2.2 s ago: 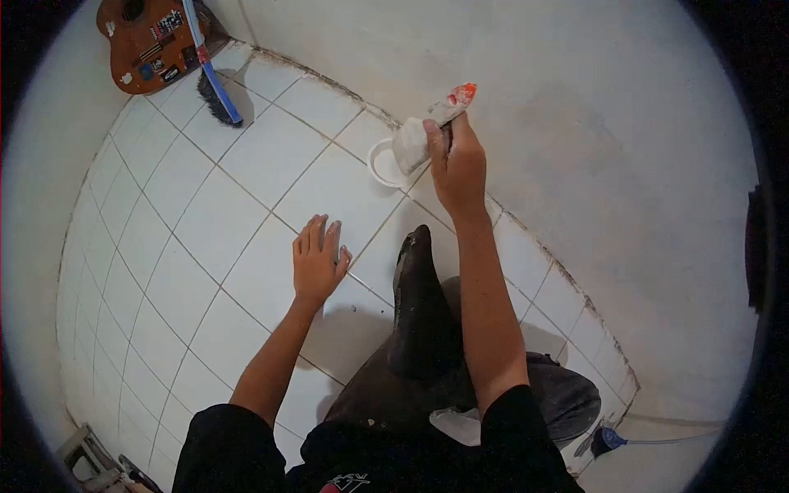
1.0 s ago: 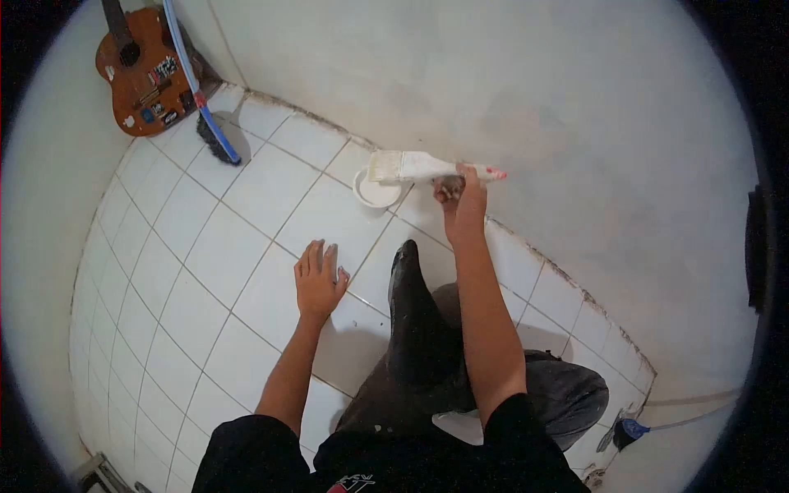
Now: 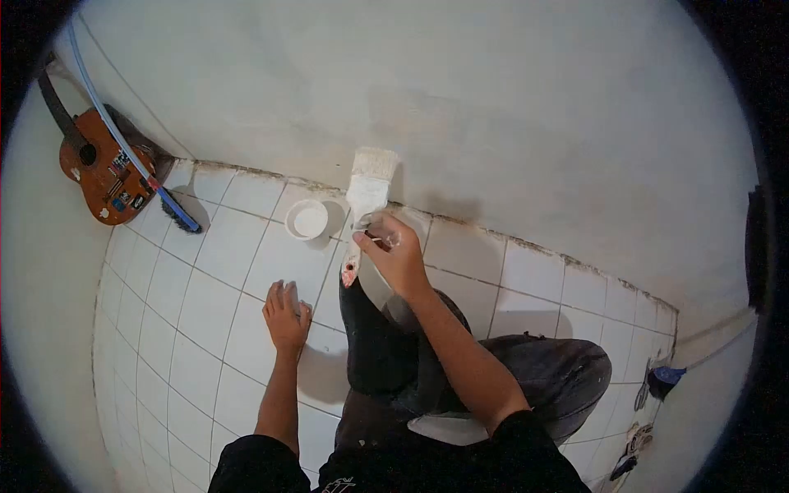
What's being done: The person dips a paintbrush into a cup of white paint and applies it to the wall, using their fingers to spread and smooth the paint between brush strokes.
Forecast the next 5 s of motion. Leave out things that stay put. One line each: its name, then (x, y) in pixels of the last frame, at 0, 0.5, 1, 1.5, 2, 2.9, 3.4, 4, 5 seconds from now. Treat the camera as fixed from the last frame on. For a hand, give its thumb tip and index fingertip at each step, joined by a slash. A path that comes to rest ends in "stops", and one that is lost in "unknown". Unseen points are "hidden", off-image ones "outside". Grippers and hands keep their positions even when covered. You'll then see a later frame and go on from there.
white paintbrush with orange tip: (366, 203) (396, 195) (408, 188) (437, 156) (376, 215) (380, 184) (375, 210) (383, 182) (411, 168)
right hand: (355, 237)/(360, 224) (378, 223)/(404, 197) (406, 201)/(406, 194) (436, 166)/(432, 167) (376, 218)/(373, 214) (379, 191)/(380, 184) (375, 210)/(369, 213) (383, 182)/(382, 178) (406, 181)/(411, 174)

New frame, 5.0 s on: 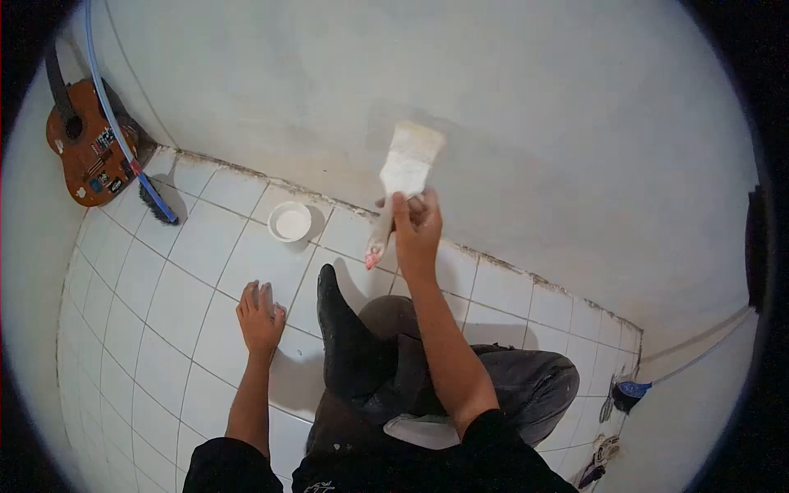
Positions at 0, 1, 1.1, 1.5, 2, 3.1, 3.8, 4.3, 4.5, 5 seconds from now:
white paintbrush with orange tip: (402, 181) (426, 179) (415, 195) (399, 203) (408, 215) (412, 200) (365, 226) (367, 196) (315, 177) (289, 191)
right hand: (397, 193)/(401, 187) (426, 186)/(426, 182) (414, 204)/(417, 201) (398, 211)/(405, 201) (414, 213)/(426, 208) (412, 203)/(418, 200) (368, 237)/(369, 227) (360, 196)/(370, 196) (308, 178)/(320, 174) (283, 201)/(291, 183)

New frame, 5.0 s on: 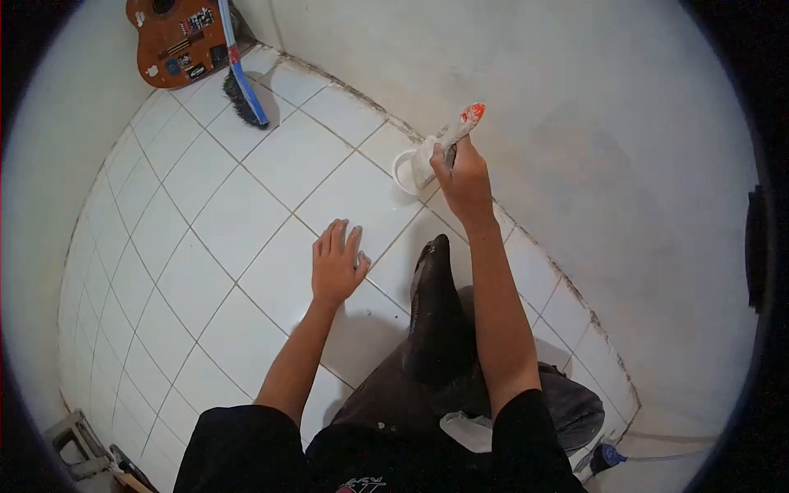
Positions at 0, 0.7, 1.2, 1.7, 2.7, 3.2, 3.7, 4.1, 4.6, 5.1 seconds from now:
white paintbrush with orange tip: (441, 143) (439, 147) (491, 163) (568, 232) (575, 204) (574, 199) (582, 194) (570, 184) (515, 225) (531, 189)
right hand: (432, 151)/(446, 135) (430, 152)/(445, 136) (514, 159)/(508, 166) (585, 243)/(576, 226) (561, 220)/(564, 210) (559, 221)/(562, 208) (570, 210)/(570, 202) (557, 202)/(558, 192) (523, 221)/(512, 213) (534, 187)/(530, 183)

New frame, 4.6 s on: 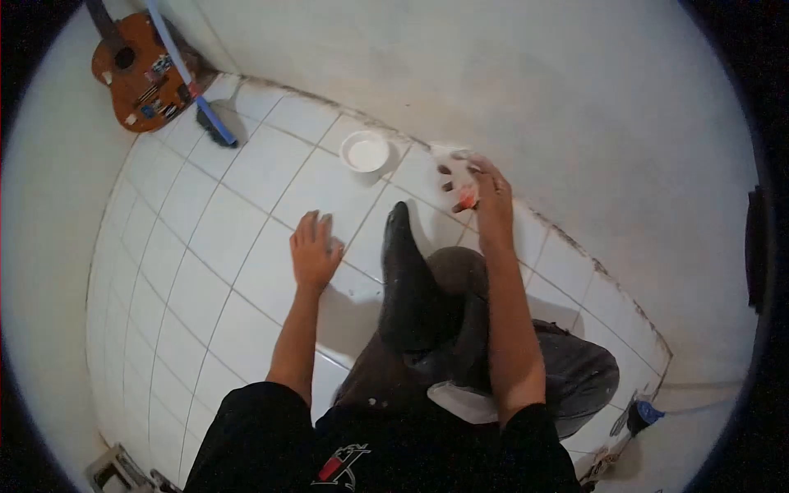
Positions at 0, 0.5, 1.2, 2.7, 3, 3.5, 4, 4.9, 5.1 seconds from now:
white paintbrush with orange tip: (459, 175) (464, 135) (440, 117) (473, 130) (473, 128) (476, 132) (477, 132) (372, 121) (369, 122)
left hand: (336, 242)/(327, 217) (332, 240)/(325, 218) (330, 241)/(323, 214) (353, 245)/(341, 215) (375, 301)/(372, 267) (220, 274)/(259, 241) (273, 262)/(298, 255) (315, 257)/(313, 229) (314, 255)/(312, 229)
right hand: (464, 168)/(455, 165) (463, 132)/(464, 131) (444, 112)/(447, 110) (486, 121)/(488, 122) (487, 121)/(485, 125) (491, 122)/(490, 128) (488, 124)/(489, 127) (370, 111)/(382, 115) (362, 118)/(377, 120)

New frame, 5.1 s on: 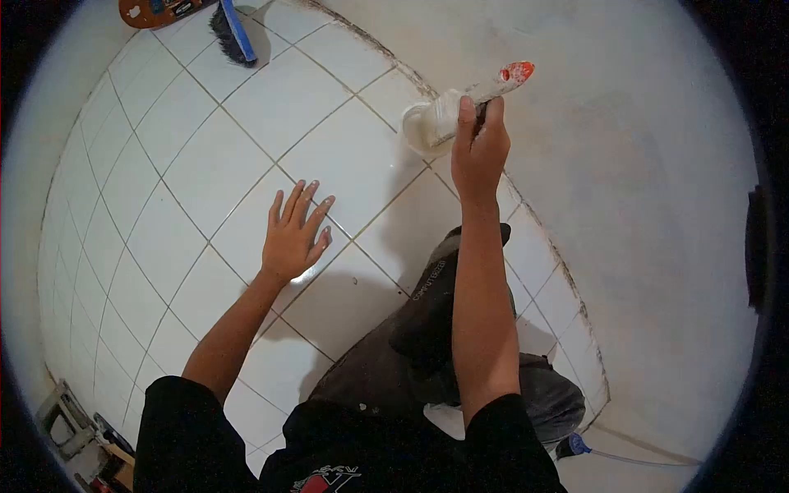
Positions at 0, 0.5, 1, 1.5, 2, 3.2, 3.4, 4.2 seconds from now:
white paintbrush with orange tip: (464, 106) (457, 109) (509, 126) (559, 212) (530, 196) (558, 222) (546, 222) (555, 223)
right hand: (461, 99)/(470, 106) (455, 105)/(466, 106) (536, 129)/(520, 131) (575, 225)/(565, 203) (520, 209)/(536, 196) (566, 222)/(556, 222) (555, 219)/(545, 221) (563, 218)/(556, 224)

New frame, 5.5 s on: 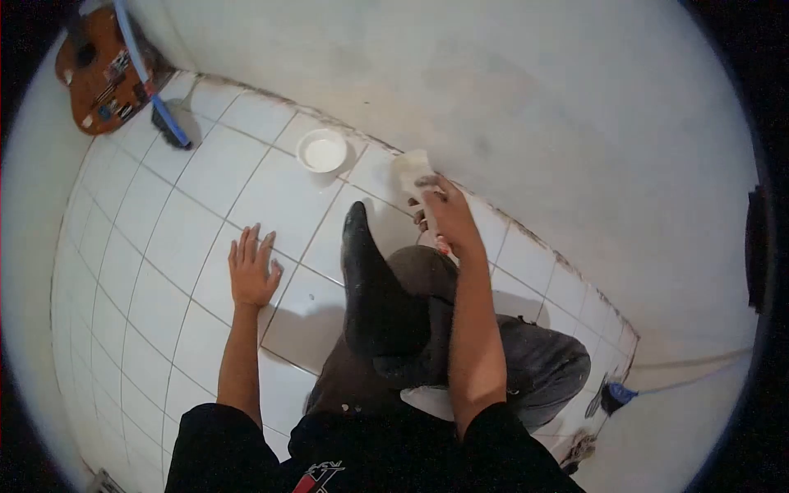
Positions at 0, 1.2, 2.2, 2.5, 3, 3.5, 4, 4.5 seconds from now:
white paintbrush with orange tip: (423, 192) (322, 127) (348, 122) (401, 125) (463, 199) (494, 174) (483, 191) (465, 184)
right hand: (426, 194)/(422, 180) (320, 124)/(338, 113) (346, 117)/(361, 112) (427, 117)/(418, 121) (473, 194)/(458, 185) (480, 191)/(498, 180) (486, 190)/(482, 184) (467, 183)/(463, 181)

